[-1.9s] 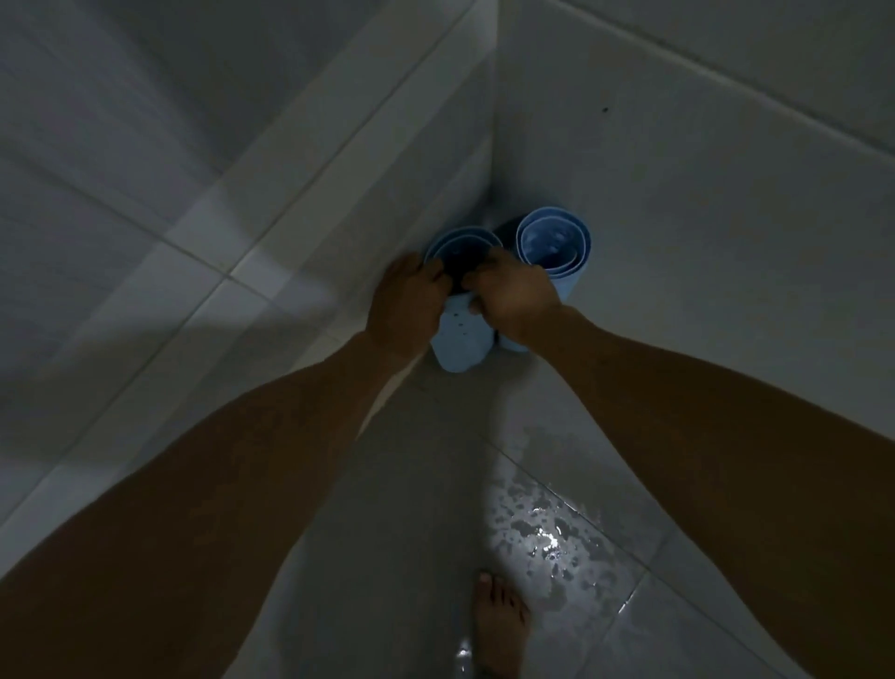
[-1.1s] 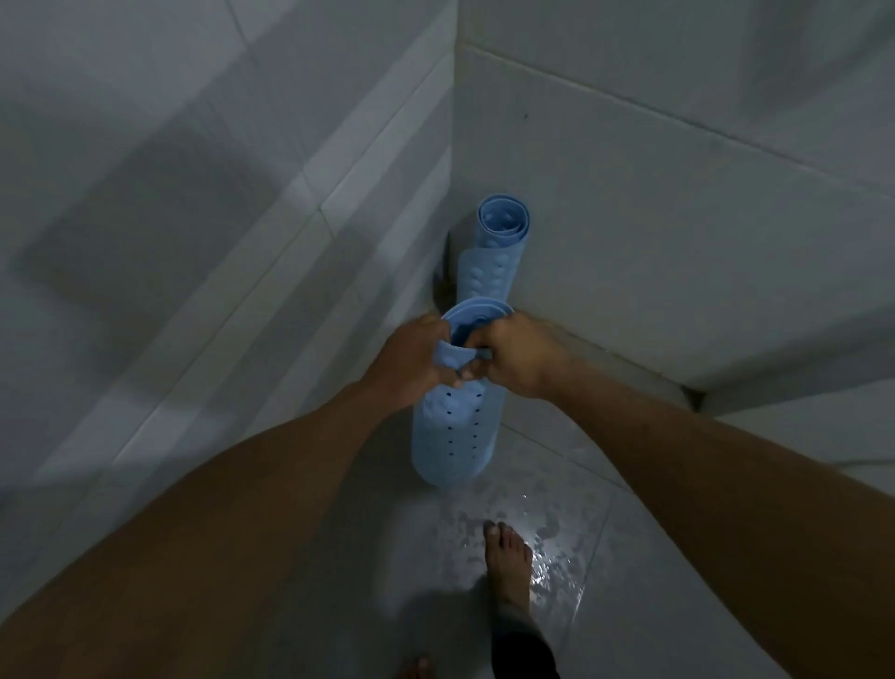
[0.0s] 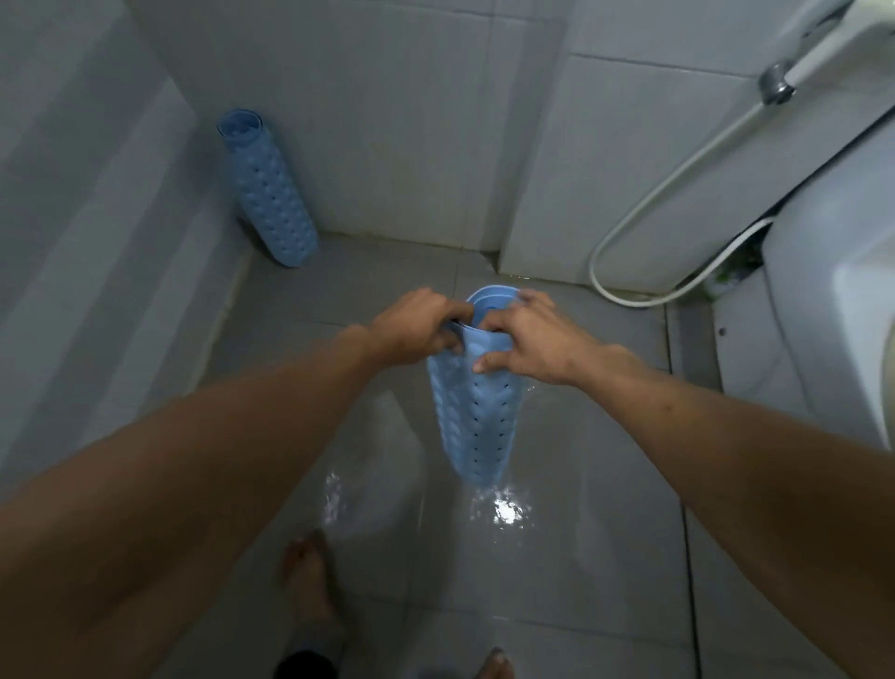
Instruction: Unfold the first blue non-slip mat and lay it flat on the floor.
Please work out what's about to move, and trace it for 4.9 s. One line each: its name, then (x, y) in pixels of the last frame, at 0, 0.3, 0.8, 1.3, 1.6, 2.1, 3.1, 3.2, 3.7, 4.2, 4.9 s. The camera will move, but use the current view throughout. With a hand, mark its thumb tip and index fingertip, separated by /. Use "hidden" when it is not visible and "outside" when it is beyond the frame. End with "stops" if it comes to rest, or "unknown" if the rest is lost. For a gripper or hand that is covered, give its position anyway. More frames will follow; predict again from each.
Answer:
blue non-slip bath mat: (477, 388) (482, 406) (448, 446) (388, 482) (391, 477) (393, 459) (435, 458) (442, 461) (439, 457) (440, 450) (449, 435)
left hand: (455, 346)/(458, 333) (453, 379)/(466, 378) (387, 432)/(376, 419) (357, 451)/(351, 442) (341, 448)/(333, 442) (341, 401)/(331, 392) (340, 413)/(299, 400) (349, 416)/(303, 399) (383, 407)/(359, 384) (387, 410)/(373, 389) (403, 432)/(385, 404)
right hand: (475, 366)/(484, 341) (544, 400)/(533, 372) (455, 419)/(485, 409) (429, 471)/(442, 460) (466, 486)/(464, 455) (485, 447)/(487, 421) (532, 464)/(571, 451) (536, 466)/(576, 449) (530, 421)/(550, 399) (505, 432)/(512, 405) (469, 443)/(485, 422)

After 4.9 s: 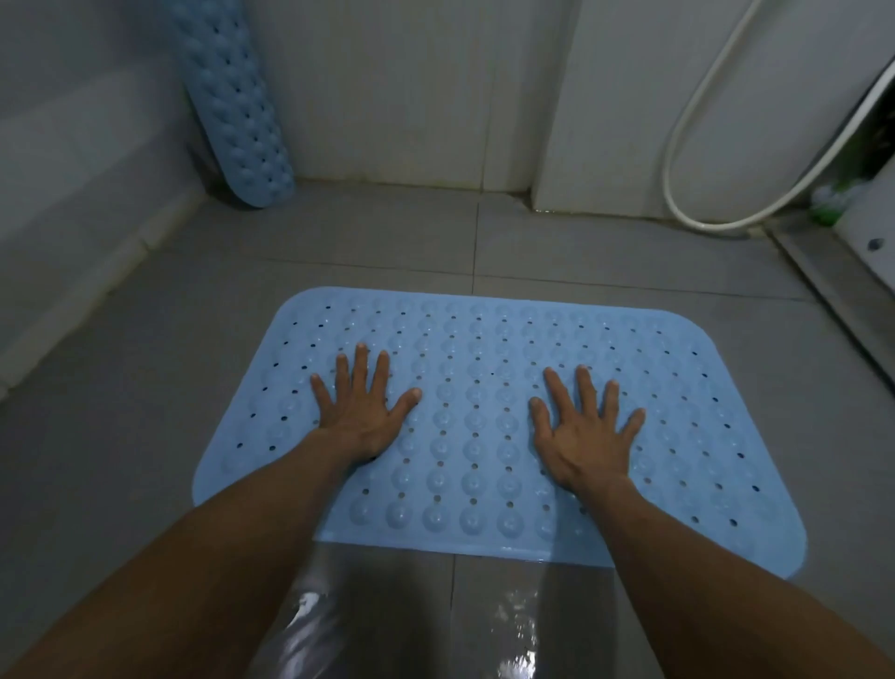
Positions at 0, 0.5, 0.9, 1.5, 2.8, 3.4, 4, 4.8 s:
blue non-slip bath mat: (492, 409) (504, 342) (513, 326) (499, 316) stops
left hand: (414, 388)/(380, 350) (438, 318)/(407, 289) (439, 298)/(410, 272) (438, 299)/(409, 272) (407, 252)/(389, 238) (407, 250)/(390, 228) (408, 249)/(389, 230) (407, 254)/(390, 236)
right hand: (537, 400)/(556, 368) (541, 326)/(558, 302) (540, 303)/(555, 281) (538, 305)/(552, 285) (434, 245)/(452, 228) stops

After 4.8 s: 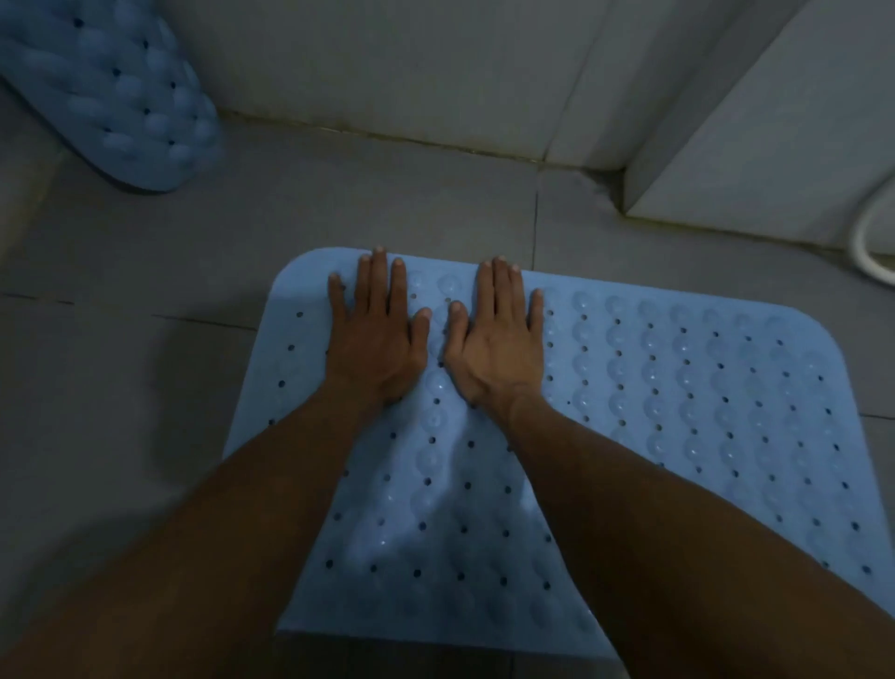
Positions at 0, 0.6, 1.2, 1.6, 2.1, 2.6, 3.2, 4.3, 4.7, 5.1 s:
left hand: (421, 316)/(392, 269) (592, 331)/(555, 280) (684, 349)/(642, 295) (682, 342)/(642, 291) (678, 344)/(639, 294) (677, 353)/(629, 303) (544, 474)/(513, 418) (543, 477)/(510, 413) (539, 485)/(506, 422) (485, 417)/(439, 323)
right hand: (459, 306)/(493, 264) (669, 324)/(676, 282) (722, 349)/(732, 306) (716, 334)/(730, 306) (712, 334)/(730, 298) (708, 338)/(730, 298) (595, 474)/(622, 416) (583, 478)/(608, 420) (579, 480)/(604, 421) (602, 393)/(608, 322)

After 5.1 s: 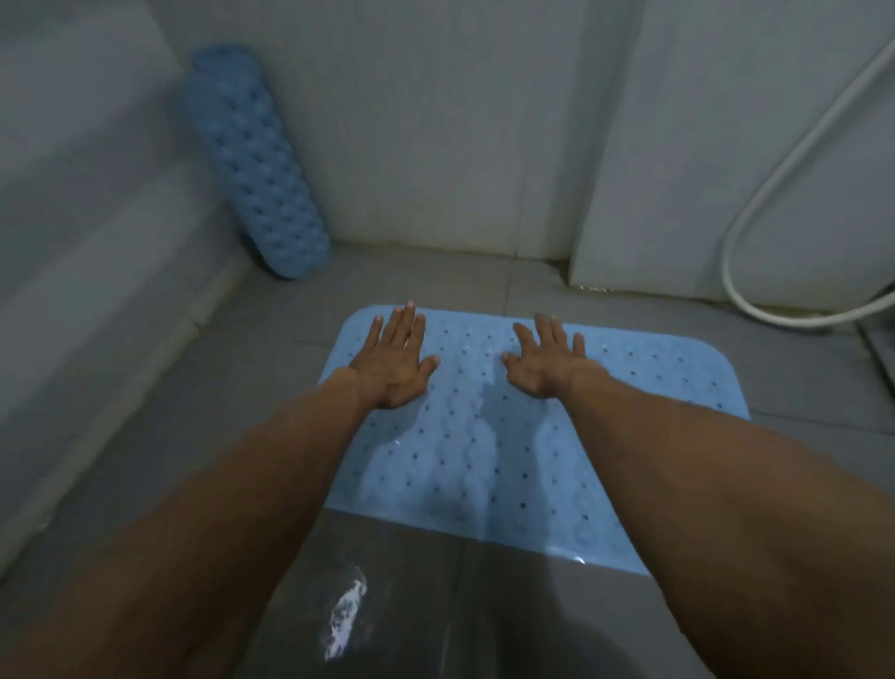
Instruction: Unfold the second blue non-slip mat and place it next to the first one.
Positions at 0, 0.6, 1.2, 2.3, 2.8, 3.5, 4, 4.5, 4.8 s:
blue non-slip bath mat: (257, 165) (257, 165) (250, 170) (417, 240) (433, 286) (285, 284) (345, 371) (447, 615) (457, 617)
left hand: (435, 354)/(417, 312) (245, 127)/(211, 63) (223, 86)/(204, 59) (364, 114)/(337, 117) (353, 148)/(334, 140) (11, 118)/(0, 91) outside (185, 377)/(150, 367) (243, 441)/(216, 448)
right hand: (506, 352)/(518, 322) (312, 58)/(319, 5) (253, 101)/(218, 42) (395, 118)/(418, 48) (565, 263)/(571, 214) (531, 323)/(534, 271) (515, 229)/(611, 170) (639, 570)/(757, 527) (601, 521)/(701, 491)

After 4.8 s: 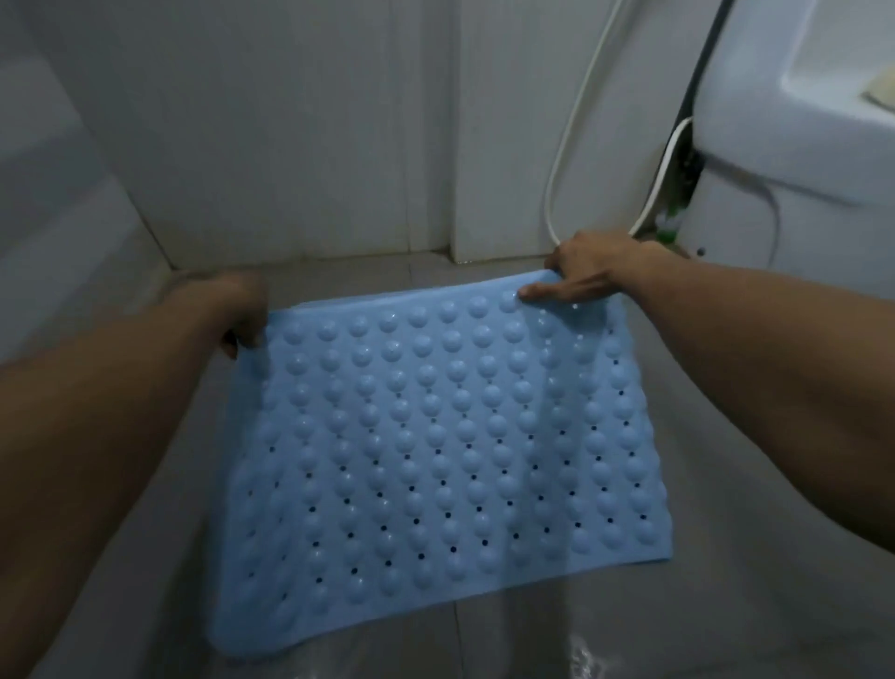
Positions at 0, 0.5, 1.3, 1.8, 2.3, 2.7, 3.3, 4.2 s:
blue non-slip bath mat: (447, 448) (472, 481) (474, 504) (473, 503) (466, 501) (457, 502) (492, 510) (496, 571)
left hand: (252, 351)/(235, 350) (313, 360)/(314, 354) (428, 429)/(391, 400) (507, 472)/(451, 422) (511, 489)/(456, 437) (513, 485)/(458, 435) (457, 471)/(428, 433) (464, 529)/(429, 482)
right hand: (516, 298)/(563, 288) (542, 364)/(569, 348) (558, 380)/(568, 362) (614, 374)/(651, 382) (619, 405)/(631, 394) (638, 425)/(666, 376) (516, 445)/(527, 410) (527, 494)/(537, 450)

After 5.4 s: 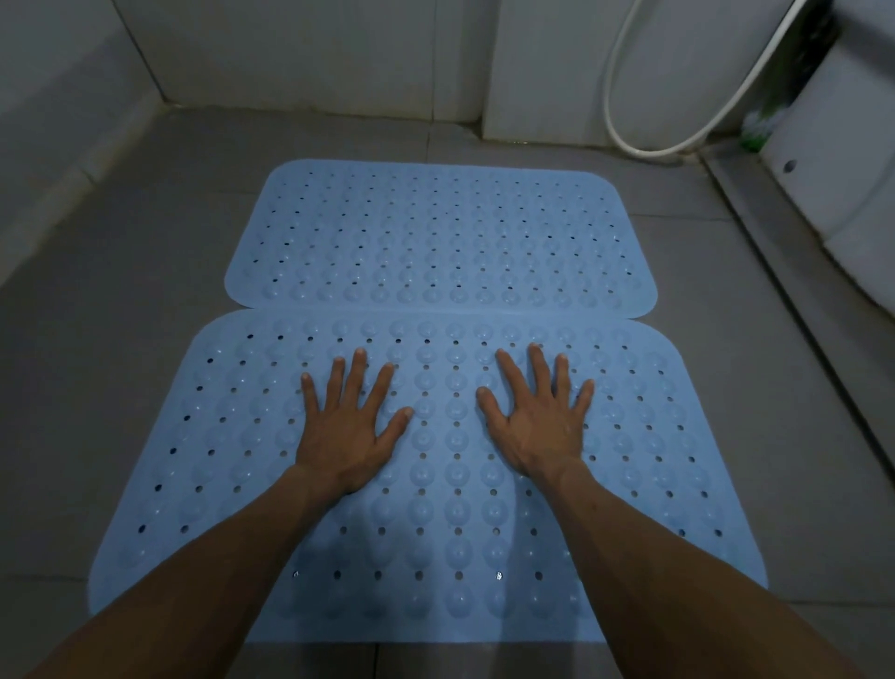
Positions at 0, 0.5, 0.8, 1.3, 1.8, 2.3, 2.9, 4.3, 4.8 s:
left hand: (405, 408)/(383, 359) (355, 389)/(340, 344) (318, 356)/(300, 320) (316, 343)/(301, 309) (318, 346)/(304, 313) (317, 344)/(301, 310) (316, 346)/(301, 313) (537, 356)/(513, 321) (539, 354)/(512, 319)
right hand: (486, 389)/(509, 349) (455, 378)/(482, 339) (360, 348)/(380, 313) (343, 343)/(370, 309) (343, 342)/(383, 307) (345, 342)/(384, 307) (342, 341)/(383, 307) (574, 353)/(584, 320) (573, 354)/(590, 319)

